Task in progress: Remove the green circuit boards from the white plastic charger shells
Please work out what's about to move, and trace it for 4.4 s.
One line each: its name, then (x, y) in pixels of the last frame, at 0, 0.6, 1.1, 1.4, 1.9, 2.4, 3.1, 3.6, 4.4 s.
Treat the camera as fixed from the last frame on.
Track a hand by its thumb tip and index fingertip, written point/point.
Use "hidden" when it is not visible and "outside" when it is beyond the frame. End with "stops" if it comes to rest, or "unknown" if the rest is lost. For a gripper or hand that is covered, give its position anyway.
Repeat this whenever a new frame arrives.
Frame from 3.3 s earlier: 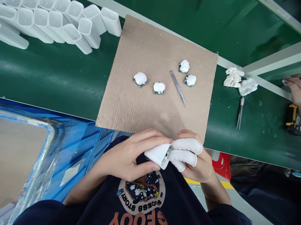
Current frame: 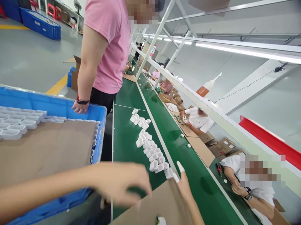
bunch of empty white shells: (156, 159) (149, 166) (148, 174) (148, 175) (148, 172) stops
bunch of empty white shells: (143, 138) (143, 138) (151, 140) (151, 142) (145, 149) hidden hidden hidden hidden
bunch of empty white shells: (140, 120) (140, 120) (140, 120) (140, 120) (140, 120) (140, 121) (139, 144) (142, 146) (142, 146)
right hand: (176, 173)/(178, 165) (155, 164)/(154, 156) (149, 134)/(148, 133) (147, 139)/(145, 139) (140, 140)/(138, 140) (143, 118)/(144, 116) (143, 135)/(143, 134) (152, 194)/(161, 163) outside/(175, 222)

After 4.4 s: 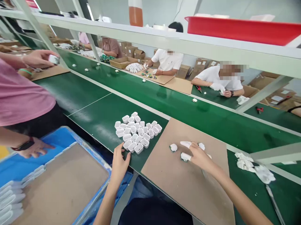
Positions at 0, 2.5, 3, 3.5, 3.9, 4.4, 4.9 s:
white charger shell: hidden (137, 159) (176, 186) (180, 191) (179, 190) (180, 188) (184, 187)
green circuit board with white paste: (174, 148) hidden (194, 192) (186, 199) (183, 195) (177, 191) (183, 192)
left hand: (129, 151)/(125, 142) (133, 162)/(140, 154) (176, 189)/(178, 169) (181, 197)/(184, 175) (179, 195)/(182, 174) (179, 193)/(182, 174) (183, 192)/(187, 180)

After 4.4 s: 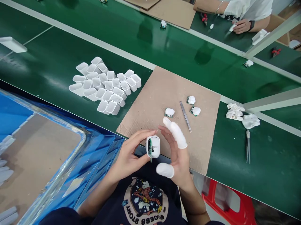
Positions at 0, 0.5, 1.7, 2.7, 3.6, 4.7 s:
white charger shell: (153, 146) (156, 147) (159, 144) (161, 153) (159, 151) (160, 150)
green circuit board with white paste: (152, 148) (156, 150) (161, 146) (163, 154) (161, 152) (165, 151)
left hand: (153, 150)/(156, 133) (157, 150)/(160, 139) (155, 147)/(163, 137) (160, 155)/(162, 141) (159, 153)/(158, 146) (164, 154)/(162, 142)
right hand: (152, 168)/(170, 125) (148, 160)/(156, 133) (165, 140)/(158, 141) (184, 159)/(187, 156) (158, 155)/(161, 148) (171, 149)/(169, 147)

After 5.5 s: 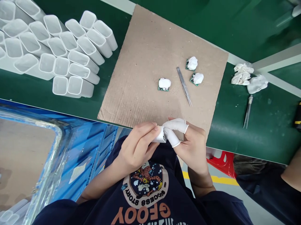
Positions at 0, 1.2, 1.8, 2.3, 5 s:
white charger shell: (159, 134) (160, 144) (152, 148) (162, 142) (252, 49)
green circuit board with white paste: hidden (159, 151) (162, 154) (167, 148) hidden
left hand: (156, 136)/(161, 129) (159, 148)/(158, 140) (163, 151)/(164, 137) (162, 148)/(167, 132) (110, 124)/(85, 100)
right hand: (167, 127)/(161, 130) (167, 179)/(158, 156) (209, 160)/(189, 158) (163, 169)/(167, 131) (166, 122)/(155, 114)

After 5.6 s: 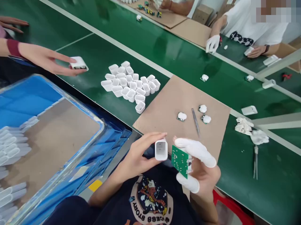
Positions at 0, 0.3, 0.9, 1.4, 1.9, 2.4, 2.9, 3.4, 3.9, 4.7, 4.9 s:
white charger shell: (161, 150) (157, 153) (169, 159) (168, 158) (170, 156) (169, 148) (162, 125) (158, 125) (165, 136) (170, 151) (170, 153)
green circuit board with white paste: (181, 161) (182, 164) (181, 173) (174, 166) (173, 160) (168, 149) (161, 126) (158, 126) (166, 136) (176, 160) (177, 160)
green circuit board with white paste: (205, 77) (205, 77) (205, 77) (205, 77) (205, 77) (205, 77) (243, 96) (171, 94) stops
left hand: (164, 156)/(166, 136) (173, 161)/(163, 152) (168, 162)/(175, 146) (166, 162)/(174, 144) (167, 158)/(175, 143) (166, 149)/(172, 137) (161, 126)/(162, 118) (156, 129)/(158, 115) (162, 139)/(169, 124) (169, 156)/(177, 139) (170, 158)/(178, 141)
right hand: (177, 170)/(185, 149) (181, 174)/(186, 150) (172, 185)/(189, 164) (165, 175)/(178, 158) (167, 169)/(178, 152) (179, 150)/(195, 124) (236, 91)/(241, 89) (170, 98)/(166, 88) (164, 149)/(169, 123) (172, 170)/(177, 150) (173, 170)/(179, 151)

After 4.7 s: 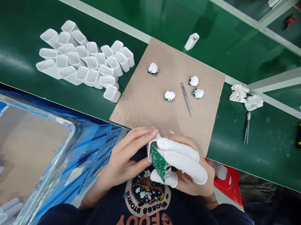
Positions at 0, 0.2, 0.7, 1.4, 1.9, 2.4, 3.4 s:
white charger shell: (153, 149) (154, 150) (154, 146) (154, 145) (159, 143) (161, 142) (159, 136)
green circuit board with white paste: (160, 164) (161, 162) (160, 156) (157, 148) (160, 152) (161, 145) (160, 137)
left hand: (155, 152)/(159, 132) (156, 154)/(161, 135) (155, 151)/(160, 130) (153, 149)/(157, 129) (158, 149)/(163, 137) (159, 146)/(164, 134) (156, 138)/(163, 126)
right hand: (157, 173)/(158, 154) (159, 171)/(160, 154) (155, 165)/(162, 143) (150, 160)/(159, 136) (151, 171)/(162, 128) (155, 148)/(158, 125) (163, 149)/(170, 132)

